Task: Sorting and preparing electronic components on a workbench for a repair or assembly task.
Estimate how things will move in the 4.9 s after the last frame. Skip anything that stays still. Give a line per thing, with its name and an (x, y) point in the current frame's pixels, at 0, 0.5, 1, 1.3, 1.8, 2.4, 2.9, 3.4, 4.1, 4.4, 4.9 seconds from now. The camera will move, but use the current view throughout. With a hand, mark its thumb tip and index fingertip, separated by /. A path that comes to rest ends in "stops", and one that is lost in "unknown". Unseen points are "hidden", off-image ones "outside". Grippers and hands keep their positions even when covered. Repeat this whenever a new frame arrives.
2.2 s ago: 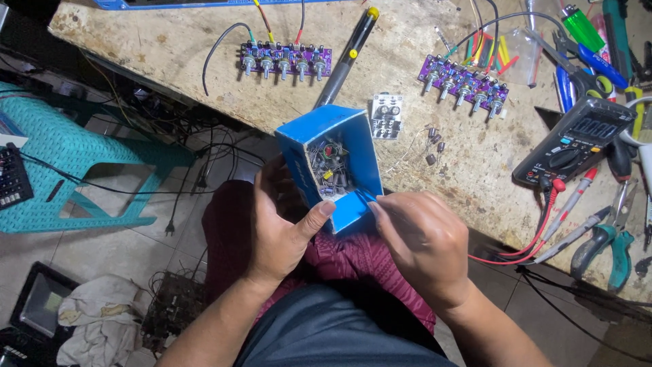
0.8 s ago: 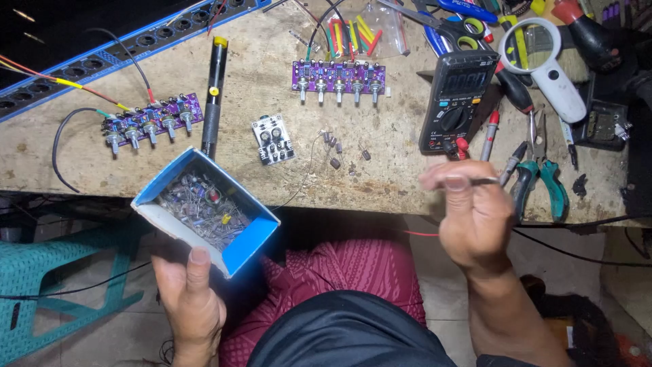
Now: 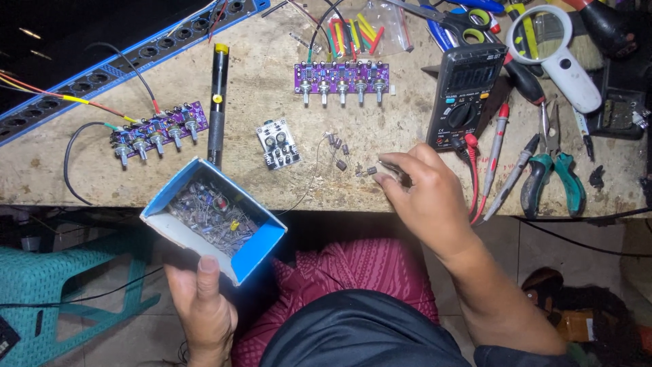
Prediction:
blue cardboard box of components: (213, 219) (213, 219) (213, 220) (213, 219) (212, 221) (211, 219) (210, 219) (210, 220) (211, 220) (230, 219) (250, 228)
metal tweezers: (395, 170) (392, 176) (396, 179) (395, 178) (394, 183) (395, 185) (394, 186) (393, 185) (389, 185) (363, 195) (335, 189)
small dark capacitor: (371, 171) (372, 172) (371, 177) (371, 177) (371, 180) (372, 185) (370, 185) (369, 184) (369, 183) (339, 201) hidden
left hand: (209, 257)/(178, 219) (210, 256)/(177, 221) (209, 257)/(173, 219) (209, 257)/(176, 220) (208, 259)/(174, 222) (206, 259)/(176, 221) (207, 258)/(177, 223) (207, 259)/(178, 223) (206, 260)/(180, 226) (221, 261)/(198, 240) (241, 264)/(217, 238)
right hand: (377, 176)/(382, 156) (375, 180)/(376, 169) (379, 183)/(379, 170) (378, 184)/(380, 174) (377, 185)/(376, 176) (381, 189)/(375, 175) (382, 193)/(374, 181) (383, 190)/(375, 178) (367, 196)/(370, 176) (341, 207)/(342, 194) (319, 202)/(309, 177)

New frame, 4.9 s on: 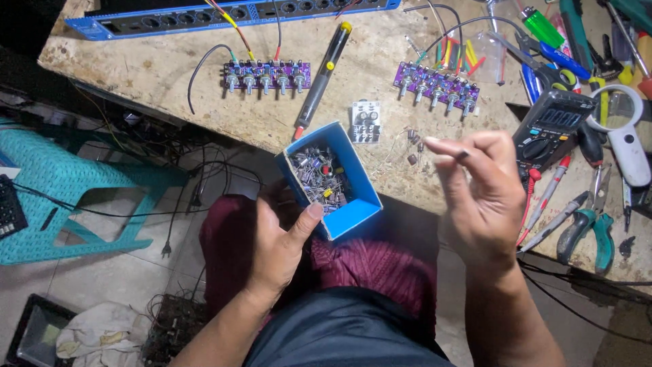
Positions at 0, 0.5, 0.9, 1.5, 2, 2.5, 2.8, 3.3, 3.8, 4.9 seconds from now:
blue cardboard box of components: (330, 180) (324, 186) (322, 183) (312, 181) (317, 183) (325, 185) (326, 190) (325, 193) stops
metal tweezers: (456, 155) (369, 217) (359, 180) (339, 199) (351, 182) (374, 203) (382, 205) (359, 215) (341, 220) (397, 201)
left hand: (317, 207)/(292, 181) (318, 215)/(291, 181) (315, 207)/(290, 181) (297, 203)/(286, 173) (300, 208)/(285, 178) (316, 216)/(288, 180) (323, 224)/(289, 188) (319, 224)/(289, 188) (337, 226)/(297, 193) (337, 229)/(294, 193)
right hand: (441, 161)/(429, 142) (371, 232)/(371, 218) (365, 188)/(363, 193) (348, 216)/(349, 209) (362, 193)/(367, 190) (378, 210)/(388, 201) (369, 207)/(380, 203) (366, 230)/(372, 222) (355, 236)/(344, 240) (401, 201)/(412, 202)

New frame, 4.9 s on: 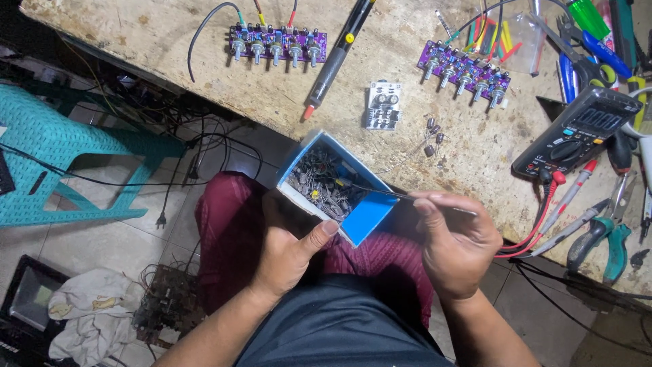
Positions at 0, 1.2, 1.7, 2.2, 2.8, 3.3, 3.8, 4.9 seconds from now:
blue cardboard box of components: (336, 188) (333, 189) (340, 188) (335, 185) (322, 182) (321, 183) (271, 196) (171, 218)
metal tweezers: (413, 199) (378, 194) (421, 193) (454, 184) (481, 201) (491, 180) hidden (499, 170)
small dark capacitor: hidden hidden (356, 182) (392, 173) (467, 157) stops
left hand: (344, 224)/(300, 181) (347, 230)/(301, 183) (346, 227)/(296, 180) (331, 221)/(300, 186) (325, 215)/(306, 184) (323, 215)/(308, 185) (264, 233)/(268, 238) (176, 237)/(174, 228)
right hand: (417, 200)/(429, 202) (377, 203)/(379, 199) (428, 194)/(438, 193) (482, 186)/(487, 191) (486, 223)/(496, 218) (488, 176)/(492, 161) (490, 171)/(503, 142) (442, 214)/(452, 208)

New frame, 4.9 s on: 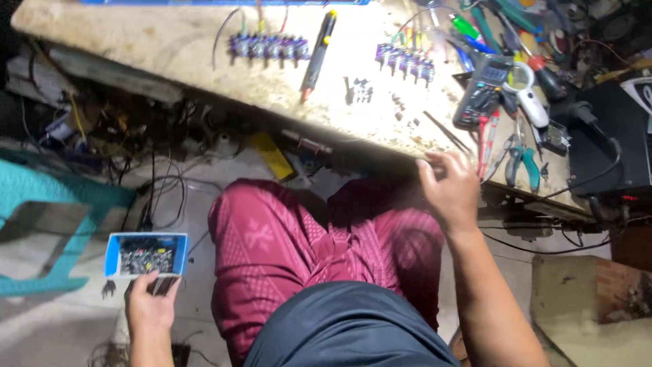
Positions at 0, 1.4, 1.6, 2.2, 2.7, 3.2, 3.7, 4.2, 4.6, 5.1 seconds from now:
blue cardboard box of components: (147, 255) (278, 202) (283, 201) (288, 194) (337, 190) (424, 185) (651, 182) outside outside outside
small dark capacitor: (398, 116) (398, 116) (416, 124) (410, 129) stops
left hand: (155, 274)/(151, 267) (286, 221)/(277, 212) (291, 221)/(279, 212) (299, 218)/(279, 229) (346, 210)/(346, 220) (422, 197)/(399, 170) (384, 161)/(380, 142) (381, 152)/(377, 147) (393, 157)/(389, 148) (373, 149)/(381, 139)
right hand: (421, 161)/(426, 156) (434, 126)/(436, 121) (421, 127)/(421, 120) (420, 139)/(421, 131) (427, 197)/(410, 182) (493, 206)/(474, 201) outside outside outside (624, 201)/(640, 203)

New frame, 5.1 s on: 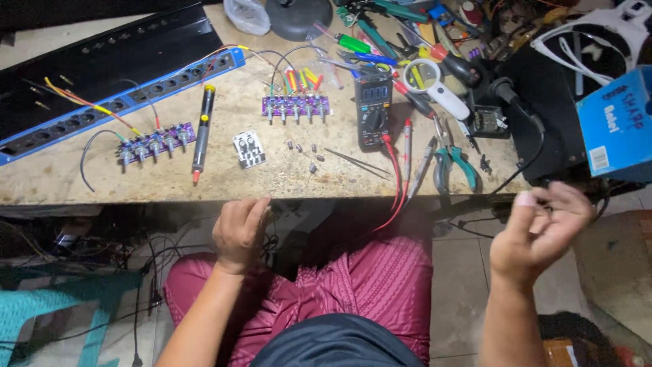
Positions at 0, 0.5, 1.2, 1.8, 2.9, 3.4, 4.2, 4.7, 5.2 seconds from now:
teal-handled needle-nose pliers: (450, 155) (450, 155) (450, 155) (450, 155) (450, 155) (450, 155) (450, 155) (450, 150) (365, 190)
left hand: (265, 205)/(267, 195) (268, 221)/(274, 221) (293, 203)/(295, 192) (314, 170)/(308, 164) (321, 151)/(326, 142) (303, 160)/(303, 155) (304, 164)/(298, 161) (301, 168)/(300, 159) (296, 176)/(296, 167)
right hand: (526, 198)/(545, 195) (345, 162)/(343, 154) (323, 158)/(328, 152) (341, 156)/(347, 147) (430, 165)/(444, 151) (396, 73)/(397, 59) (448, 98)/(454, 107) (444, 162)/(457, 168) (379, 207)/(360, 200)

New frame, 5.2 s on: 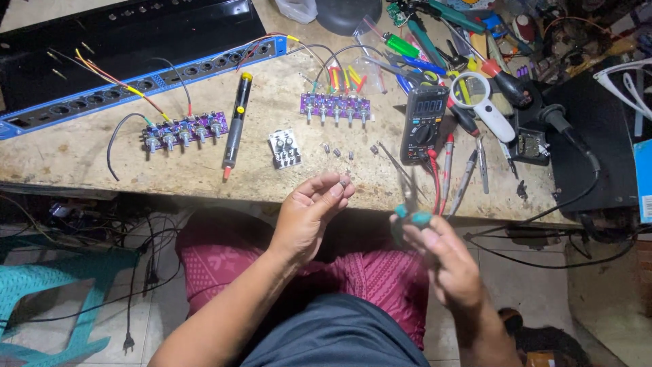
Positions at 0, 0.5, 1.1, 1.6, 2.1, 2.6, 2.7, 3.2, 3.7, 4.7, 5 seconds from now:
teal-handled needle-nose pliers: (412, 212) (374, 221) (365, 222) stops
small dark capacitor: (344, 180) (335, 188) (328, 191) (325, 189) stops
left hand: (339, 190)/(339, 179) (331, 195)/(330, 183) (325, 198)/(323, 186) (320, 191)/(323, 184) stops
right hand: (427, 234)/(405, 222) (376, 242)/(386, 243) (366, 242)/(374, 241) (365, 239)/(381, 240) (365, 240)/(381, 239) (368, 240)/(384, 242) (366, 240)/(382, 241) stops

